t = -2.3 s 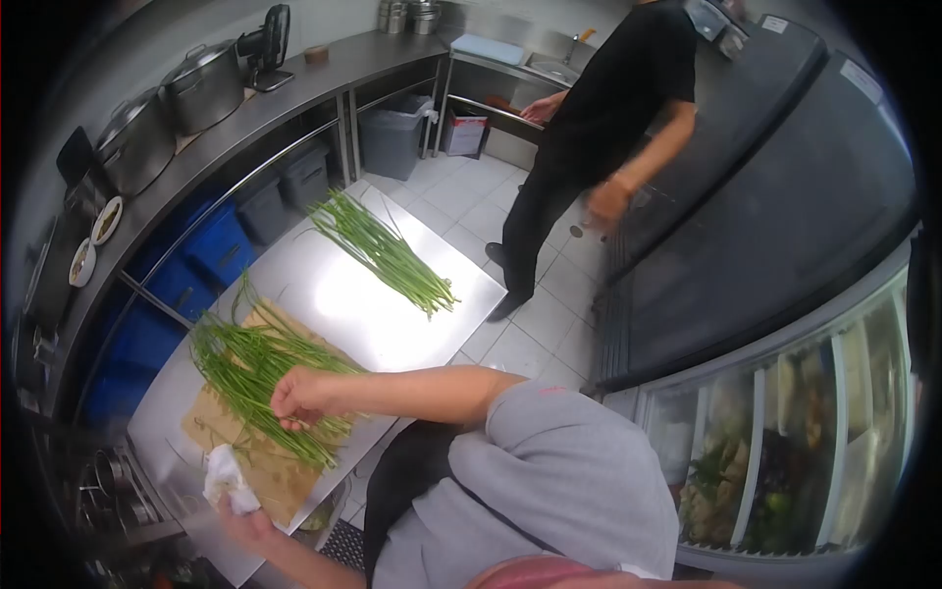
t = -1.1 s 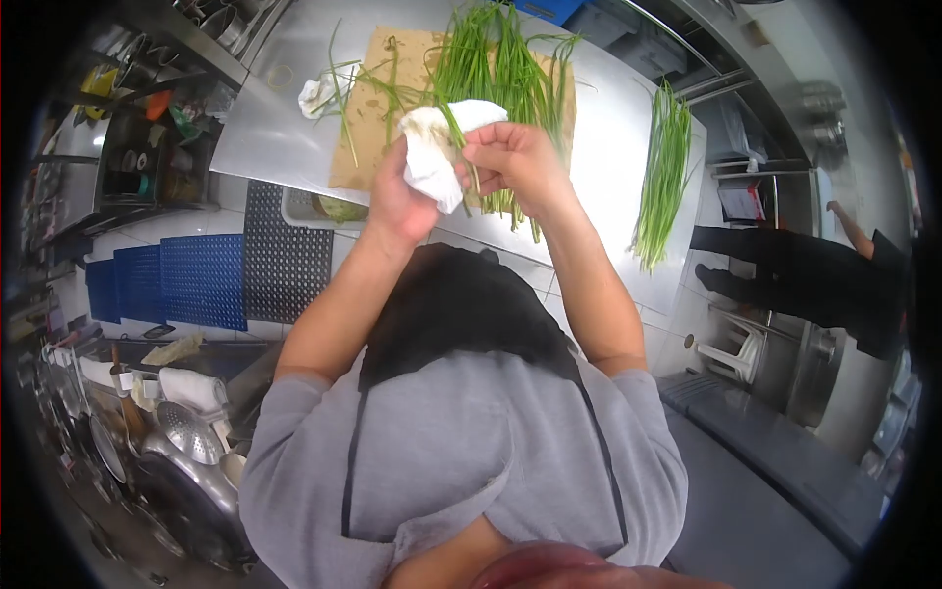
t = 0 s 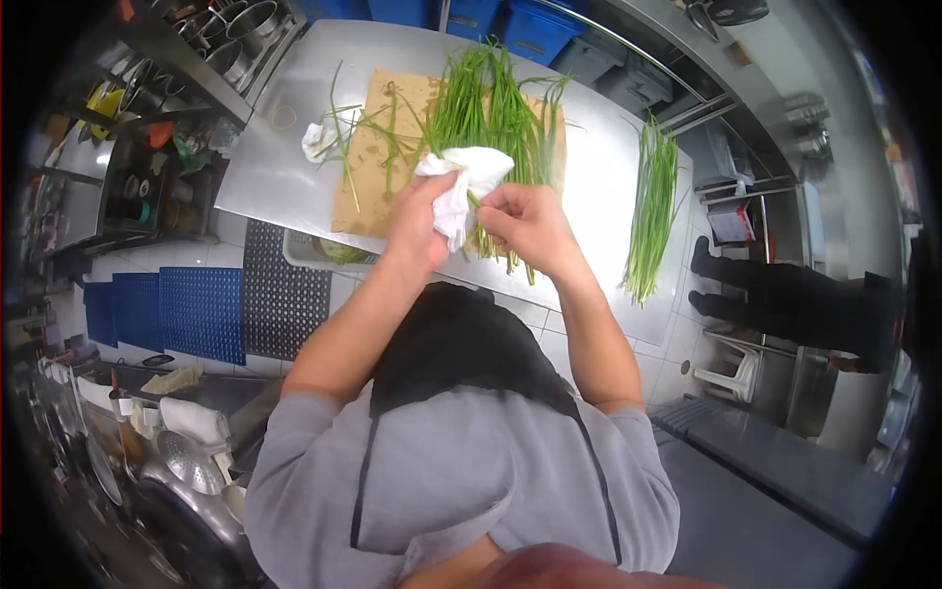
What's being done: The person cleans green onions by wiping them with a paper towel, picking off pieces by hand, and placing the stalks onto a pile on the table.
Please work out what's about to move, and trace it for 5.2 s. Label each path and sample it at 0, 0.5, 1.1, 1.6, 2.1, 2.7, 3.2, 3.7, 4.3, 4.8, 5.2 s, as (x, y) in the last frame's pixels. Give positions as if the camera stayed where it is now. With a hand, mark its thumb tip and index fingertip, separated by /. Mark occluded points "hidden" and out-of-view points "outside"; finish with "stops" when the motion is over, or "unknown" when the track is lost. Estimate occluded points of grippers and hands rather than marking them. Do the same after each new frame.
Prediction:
white paper towel: (462, 184) (377, 127) (371, 147) (451, 192) (455, 192) (381, 144) (309, 134) (341, 158) (347, 173) (342, 187) (342, 176)
green onion stalk: (468, 194) (463, 173) (549, 103) (429, 139) (416, 151) (467, 175) (715, 151) (674, 217) hidden hidden hidden
left hand: (449, 173)/(461, 162) (354, 107)/(372, 96) (350, 134)/(366, 117) (447, 184)/(459, 172) (445, 173)/(448, 161) (356, 121)/(373, 111) (293, 110)/(314, 102) (323, 135)/(345, 125) (318, 157)/(342, 135) (311, 177)/(339, 152) (314, 167)/(337, 146)
right hand: (487, 215)/(485, 220) (571, 251)/(572, 253) (606, 185)/(594, 175) (472, 190)/(468, 185) (489, 216)/(487, 210) (583, 249)/(575, 239) (718, 203)/(716, 197) (670, 266)/(671, 266) (509, 226)/(508, 223) (458, 189)/(469, 195) (487, 199)/(486, 195)

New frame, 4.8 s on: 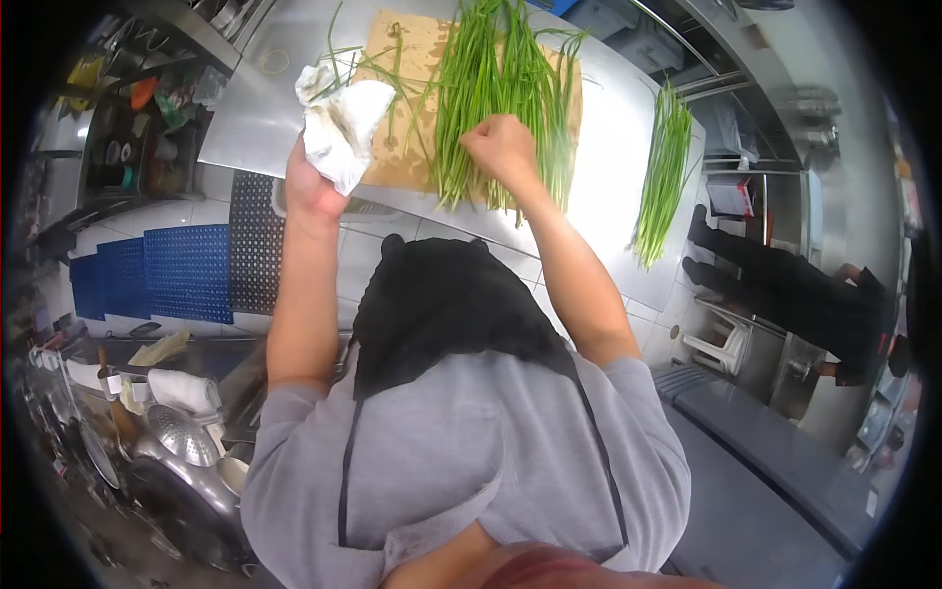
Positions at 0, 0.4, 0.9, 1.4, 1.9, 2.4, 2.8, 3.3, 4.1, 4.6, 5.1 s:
white paper towel: (344, 130) (344, 118) (322, 127) (312, 136) (313, 126) (289, 137) (265, 158) (263, 161) (313, 143) (381, 131) (438, 157)
thin green onion leaf: hidden hidden (537, 140) (572, 163) (610, 124) outside (342, 126) (367, 146) stops
long green onion stalk: hidden hidden hidden hidden hidden hidden hidden hidden (515, 128) (556, 142) (514, 111)
left hand: (310, 120)/(343, 92) (312, 109)/(339, 86) (293, 124)/(318, 99) (280, 132)/(307, 106) (283, 120)/(311, 96) (255, 135)/(279, 106) (236, 160)/(252, 134) (232, 164)/(249, 138) (281, 138)/(303, 112) (353, 117)/(381, 96) (422, 143)/(439, 128)
right hand: (470, 136)/(481, 143) (504, 148)/(503, 144) (536, 192)/(536, 190) (603, 207)/(601, 202) (645, 198)/(643, 196) (643, 73)/(638, 66) (388, 135)/(393, 133) (481, 121)/(482, 115) (516, 166)/(516, 167) (568, 180)/(564, 178) (520, 159)/(520, 154)

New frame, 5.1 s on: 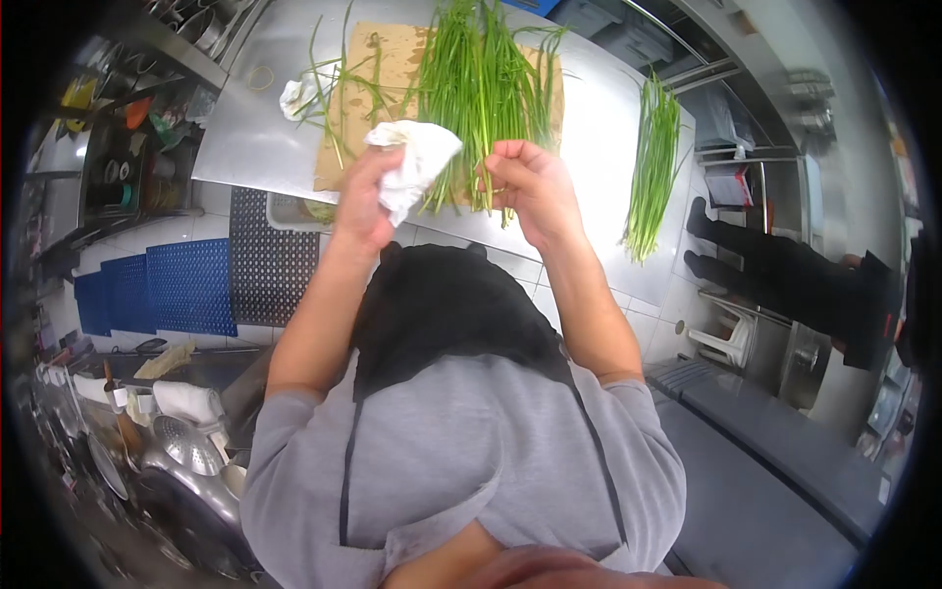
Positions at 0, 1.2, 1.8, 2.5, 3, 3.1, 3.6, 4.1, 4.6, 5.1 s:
white paper towel: (412, 162) (279, 99) (420, 109) (400, 121) (385, 109) (372, 103) (365, 130) (411, 159) (330, 85) (289, 69)
long green onion stalk: (483, 110) (477, 78) (419, 59) (395, 100) (377, 84) (369, 86) (401, 90) (386, 121) (447, 131) (517, 153)
left hand: (395, 149)/(412, 134) (302, 103)/(291, 94) (438, 121)/(435, 104) (422, 124)/(407, 98) (396, 107)/(384, 81) (380, 97)/(367, 74) (350, 117)/(360, 103) (416, 145)/(415, 137) (331, 65)/(328, 59) (283, 52)/(280, 47)
right hand: (492, 158)/(493, 153) (497, 146)/(499, 141) (471, 173)/(474, 170) (484, 160)/(486, 159) (467, 185)/(470, 175) (467, 190)/(473, 183) (475, 155)/(480, 145) (448, 174)/(449, 163) (599, 226)/(603, 211) (643, 240)/(645, 229)

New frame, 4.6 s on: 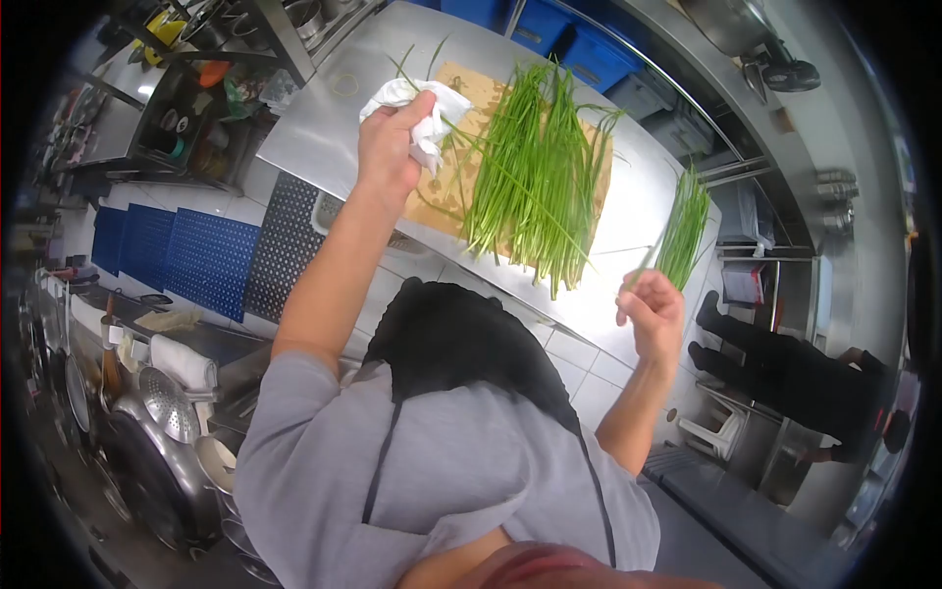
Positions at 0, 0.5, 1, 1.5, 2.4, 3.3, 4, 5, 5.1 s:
white paper towel: (422, 115) (390, 87) (402, 95) (400, 110) (455, 167) (481, 170) (512, 202) (509, 243) (507, 238)
long green onion stalk: (515, 186) (565, 219) (644, 166) (579, 160) (521, 143) (522, 154) (533, 181) stops
left hand: (429, 98)/(426, 91) (390, 70)/(386, 64) (396, 87)/(394, 106) (403, 90)/(407, 94) (490, 131)/(484, 151) (504, 140)/(509, 130) (531, 171)/(534, 167) (539, 203)/(543, 171) (537, 203)/(540, 171)
right hand: (623, 295)/(629, 282) (658, 314)/(661, 305) (668, 294)/(669, 282) (607, 251)/(612, 238) (610, 271)/(616, 259) (625, 282)/(636, 268) (594, 268)/(597, 246) (551, 257)/(548, 252) (551, 259)/(548, 256)

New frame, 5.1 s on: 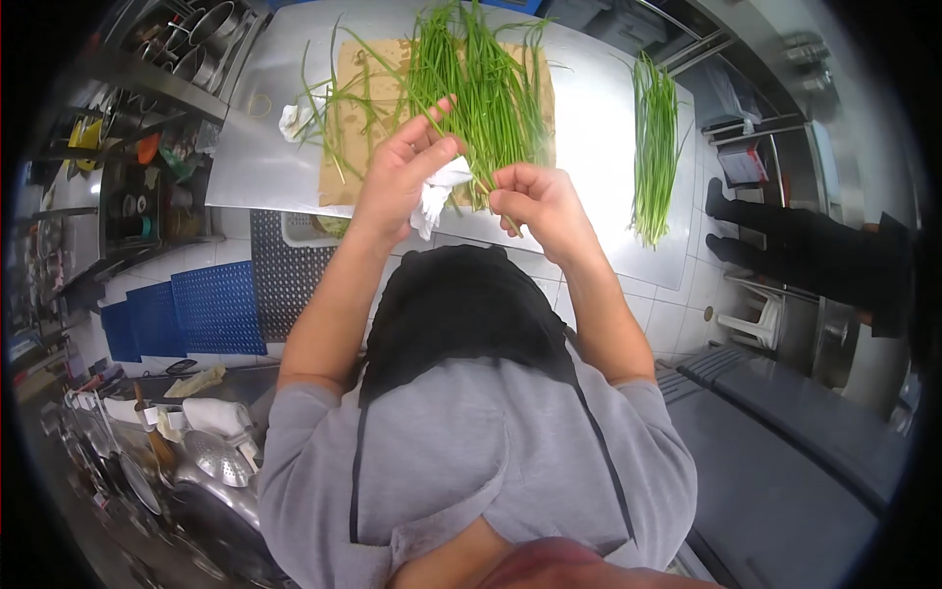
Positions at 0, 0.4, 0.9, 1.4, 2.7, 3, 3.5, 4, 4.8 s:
white paper towel: (439, 190) (417, 178) (395, 192) (386, 188) hidden (390, 211) (417, 199) (441, 190) (399, 175)
long green onion stalk: (437, 128) (428, 119) (392, 138) (394, 152) (434, 129) (529, 13) (465, 28) (415, 111) (405, 132)
left hand: (452, 143)/(451, 109) (409, 150)/(432, 146) (391, 142)/(410, 135) (386, 140)/(402, 143) (428, 163)/(423, 162) (434, 202)/(425, 204) (329, 99)/(314, 103) (454, 135)/(462, 144) (402, 123)/(412, 129)
right hand: (492, 195)/(488, 193) (480, 167)/(477, 168) (432, 175)/(434, 178) (507, 97)/(502, 93) (441, 116)/(439, 124) (509, 82)/(506, 87) (484, 105)/(480, 113) (472, 162)/(468, 171) (497, 185)/(499, 194)

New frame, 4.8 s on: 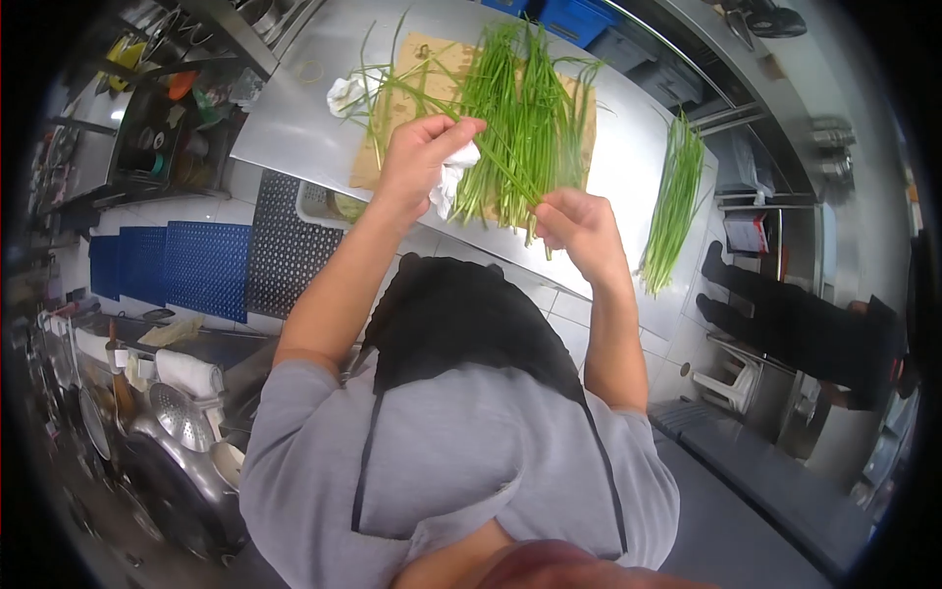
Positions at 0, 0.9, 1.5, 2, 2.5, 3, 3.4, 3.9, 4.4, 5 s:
white paper towel: (452, 175) (379, 104) (398, 141) (432, 152) (417, 192) (439, 198) (336, 343) (354, 305) (378, 258) (378, 192)
long green onion stalk: (468, 135) (608, 150) (705, 197) (694, 206) (685, 214) hidden hidden hidden hidden hidden
slender green onion stalk: hidden hidden hidden hidden hidden hidden hidden (579, 180) (584, 164) (606, 109)
left hand: (468, 126)/(475, 135) (369, 72)/(381, 72) (400, 101)/(422, 93) (444, 108)/(461, 100) (424, 150)/(445, 144) (452, 156)/(473, 149) (293, 555)/(301, 540) outside/(177, 539) (253, 318)/(275, 272) (361, 158)/(391, 148)
right hand: (541, 208)/(539, 216) (647, 227)/(640, 233) (701, 233)/(694, 236) (805, 157)/(800, 159) (672, 264)/(672, 264) (683, 249)/(680, 263) (617, 223)/(622, 227) (584, 219)/(584, 216) (578, 198)/(588, 197) (618, 146)/(615, 150)

